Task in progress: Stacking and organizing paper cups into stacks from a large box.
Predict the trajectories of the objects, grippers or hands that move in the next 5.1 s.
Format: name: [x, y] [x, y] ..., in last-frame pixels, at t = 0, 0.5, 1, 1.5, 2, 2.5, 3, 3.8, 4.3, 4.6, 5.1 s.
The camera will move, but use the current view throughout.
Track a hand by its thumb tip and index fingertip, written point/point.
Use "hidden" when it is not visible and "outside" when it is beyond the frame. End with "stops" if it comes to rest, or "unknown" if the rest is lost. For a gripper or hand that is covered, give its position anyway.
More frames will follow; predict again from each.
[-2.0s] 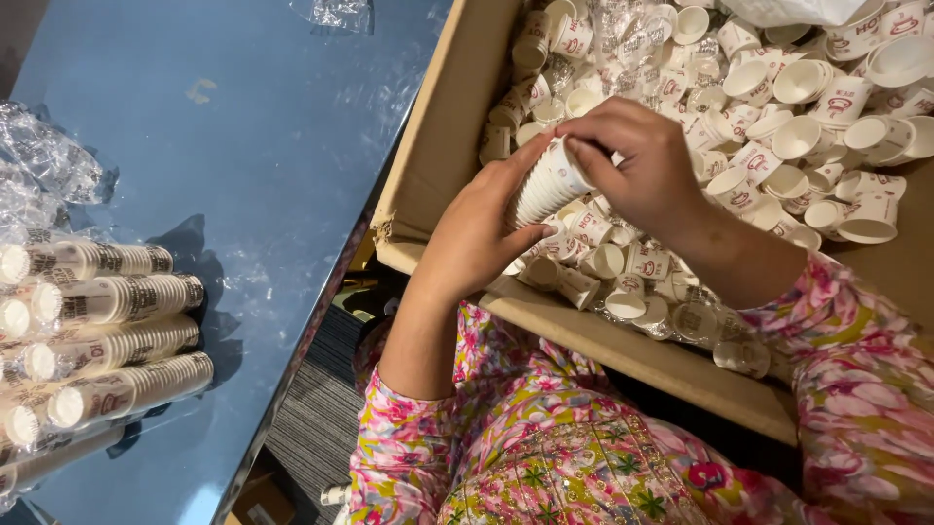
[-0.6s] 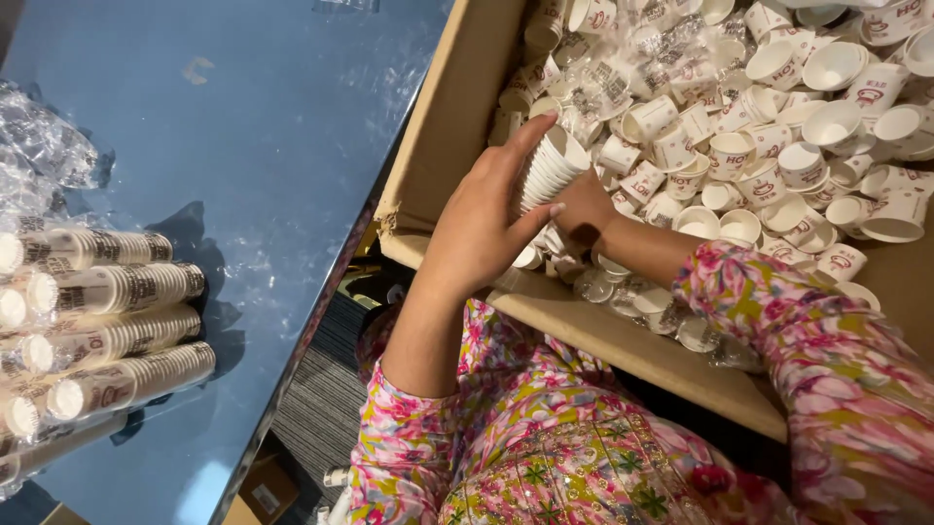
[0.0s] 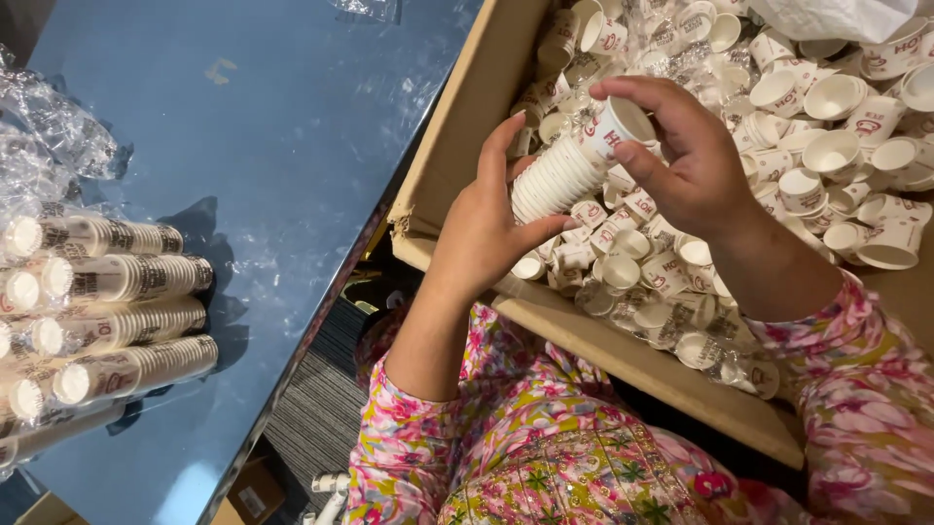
tall stack of white paper cups: [562, 175] [572, 165] [574, 158] [576, 161] [581, 159] [572, 165] [573, 167] [575, 169] [571, 175] [566, 179] [565, 182]
left hand: [574, 227]/[515, 116] [560, 237]/[515, 126] [549, 218]/[521, 142] [551, 216]/[533, 151] [549, 217]/[544, 146] [561, 211]/[529, 152] [555, 214]/[522, 155] [568, 216]/[530, 153] [565, 214]/[538, 151] stops
right hand: [614, 153]/[605, 96] [588, 196]/[598, 95] [600, 180]/[627, 84] [601, 184]/[629, 87] [603, 186]/[634, 88] [586, 195]/[619, 98] [586, 197]/[619, 101] [588, 201]/[624, 105] [596, 199]/[614, 113] [589, 208]/[609, 119] [586, 219]/[608, 122]

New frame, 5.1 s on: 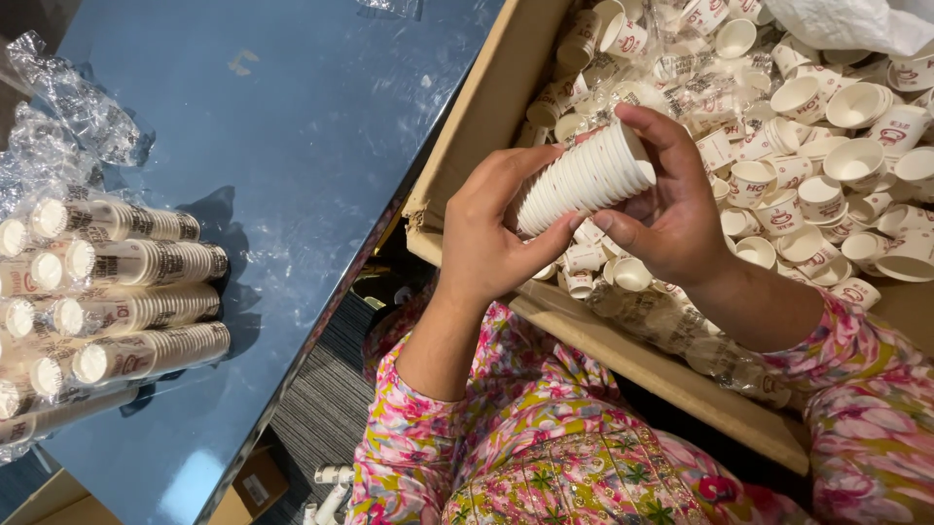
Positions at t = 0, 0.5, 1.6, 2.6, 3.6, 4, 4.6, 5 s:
tall stack of white paper cups: [581, 179] [582, 180] [581, 183] [550, 152] [537, 165] [561, 175] [518, 138] [529, 143]
white paper cup with red print: hidden hidden hidden hidden [575, 133] [591, 163] hidden hidden
left hand: [577, 214]/[553, 151] [577, 215]/[553, 153] [573, 218]/[550, 156] [564, 208]/[530, 126] [558, 204]/[529, 136] [555, 215]/[541, 149] [545, 175]/[501, 114] [552, 187]/[515, 124]
right hand: [602, 219]/[628, 119] [608, 216]/[630, 121] [628, 204]/[622, 117] [570, 195]/[566, 176] [595, 186]/[592, 129] [602, 199]/[583, 145] [547, 208]/[550, 195] [559, 179]/[554, 166]

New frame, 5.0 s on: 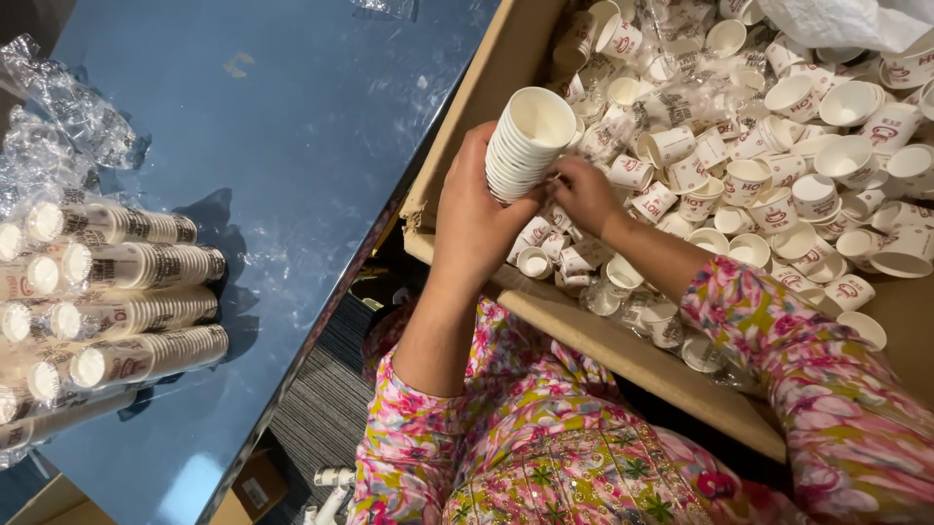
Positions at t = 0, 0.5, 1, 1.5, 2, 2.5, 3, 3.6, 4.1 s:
tall stack of white paper cups: [527, 144] [545, 155] [522, 134] [536, 142] [556, 145] [560, 160] [554, 193] [621, 150] outside
clear plastic sleeve: [384, 7] [384, 7] [384, 7] [384, 7] [384, 7] [384, 7] outside [340, 1] hidden
white paper cup with red print: hidden hidden hidden [602, 75] [594, 103] [585, 114] [579, 119] [676, 64] hidden
left hand: [549, 188]/[513, 126] [554, 205]/[524, 143] [546, 182]/[502, 123] [549, 195]/[511, 133] [560, 208]/[519, 135] [520, 209]/[516, 154] [343, 61]/[345, 42] [345, 45]/[328, 2] [715, 224]/[747, 132]
right hand: [553, 182]/[548, 169] [594, 144]/[589, 128] [537, 228]/[528, 216] [612, 106]/[608, 107] [587, 180]/[607, 114] [527, 243]/[617, 110] [544, 227]/[614, 104] [599, 187]/[722, 52] [880, 112]/outside

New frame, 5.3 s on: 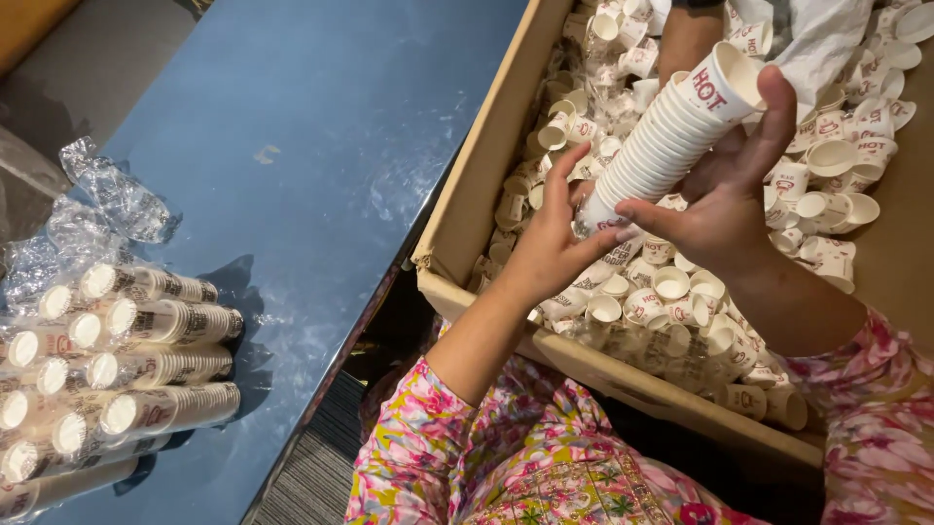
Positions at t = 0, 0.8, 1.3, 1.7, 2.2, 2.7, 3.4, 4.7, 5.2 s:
tall stack of white paper cups: [667, 143] [617, 224] [605, 231] [596, 236] [584, 242] [580, 272] [610, 292] [639, 288] [652, 256]
clear plastic sleeve: [591, 211] [598, 228] [603, 211] [606, 199] [584, 239] [580, 268] [609, 287] [639, 281] [652, 256]
left hand: [628, 243]/[579, 143] [629, 255]/[591, 142] [628, 273]/[645, 170] [608, 218]/[600, 164] [579, 193]/[579, 156] [569, 193]/[538, 158] [610, 219]/[591, 193] [626, 231]/[602, 191] [643, 285]/[664, 215]
right hand: [628, 204]/[777, 87] [618, 220]/[621, 146] [604, 229]/[607, 133] [626, 204]/[617, 163] [614, 223]/[611, 164] [588, 251]/[589, 209] [619, 227]/[632, 183] [640, 192]/[633, 185] [655, 176]/[648, 164]

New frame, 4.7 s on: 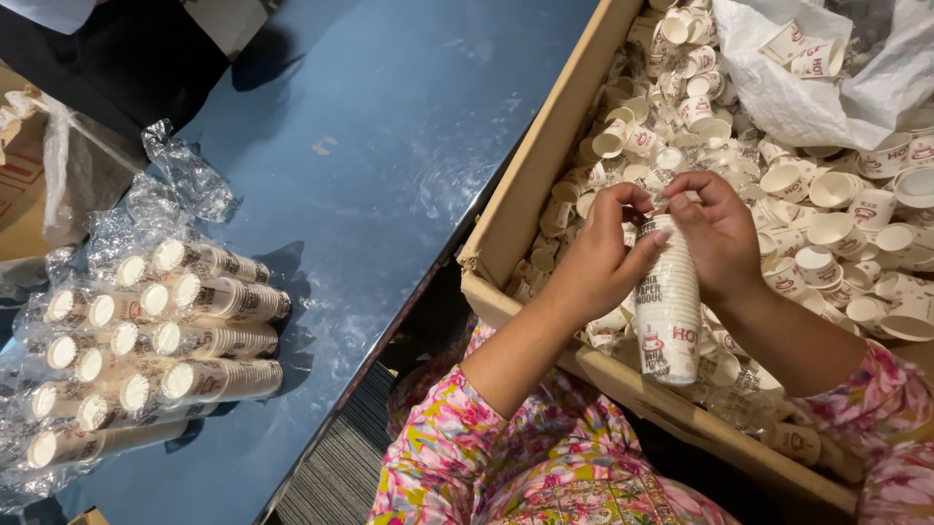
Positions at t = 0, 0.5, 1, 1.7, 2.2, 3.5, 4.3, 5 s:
tall stack of white paper cups: [667, 299] [684, 267] [494, 302] [72, 506] [108, 468] [235, 386] stops
clear plastic sleeve: [667, 292] [684, 267] [494, 302] [72, 506] [108, 468] [235, 386] stops
short stack of white paper cups: hidden hidden hidden hidden hidden hidden [592, 249] [571, 238]
left hand: [658, 238]/[637, 196] [672, 294]/[701, 225] [567, 289]/[511, 237] [172, 460]/[120, 485] [193, 444]/[149, 466] [592, 235]/[573, 209] [610, 256]/[598, 211] [601, 250]/[576, 208]
right hand: [678, 199]/[670, 190] [695, 181]/[689, 168] [627, 239]/[614, 218] [581, 336]/[562, 295] [574, 342]/[554, 302] [697, 201]/[703, 189] [602, 275]/[601, 226] [601, 296]/[588, 272]

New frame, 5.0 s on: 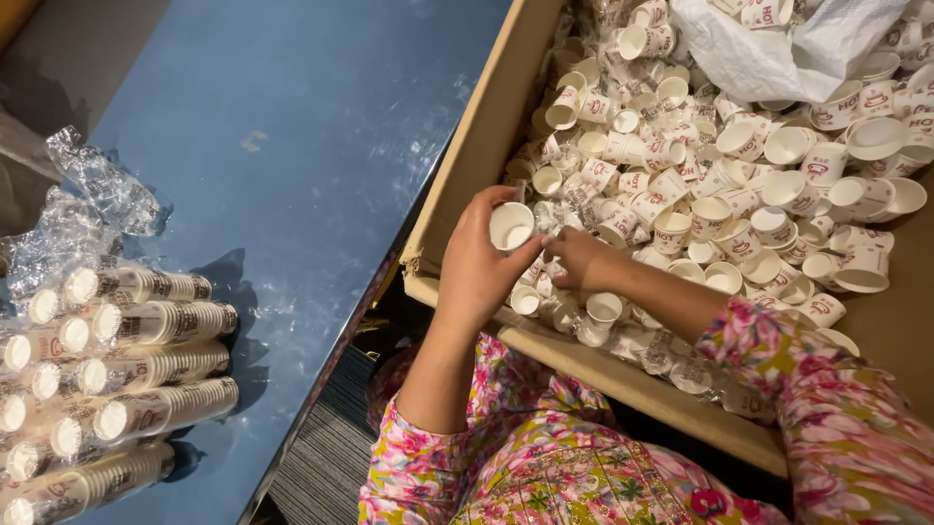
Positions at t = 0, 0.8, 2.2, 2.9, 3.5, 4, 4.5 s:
short stack of white paper cups: [511, 227] [526, 231] [546, 259] [539, 252] [541, 241] [543, 234] [537, 218]
white paper cup with red print: hidden hidden hidden hidden hidden [559, 219] [542, 205]
left hand: [544, 237]/[513, 193] [550, 249]/[512, 189] [557, 276]/[547, 217] [552, 281]/[543, 222] [574, 254]/[543, 207] [573, 251]/[546, 202] [553, 245]/[514, 171]
right hand: [559, 276]/[545, 252] [551, 252]/[529, 201] [572, 208]/[576, 195] [597, 200]/[600, 153] [538, 280]/[526, 275] [558, 242]/[554, 205] [582, 214]/[560, 180]

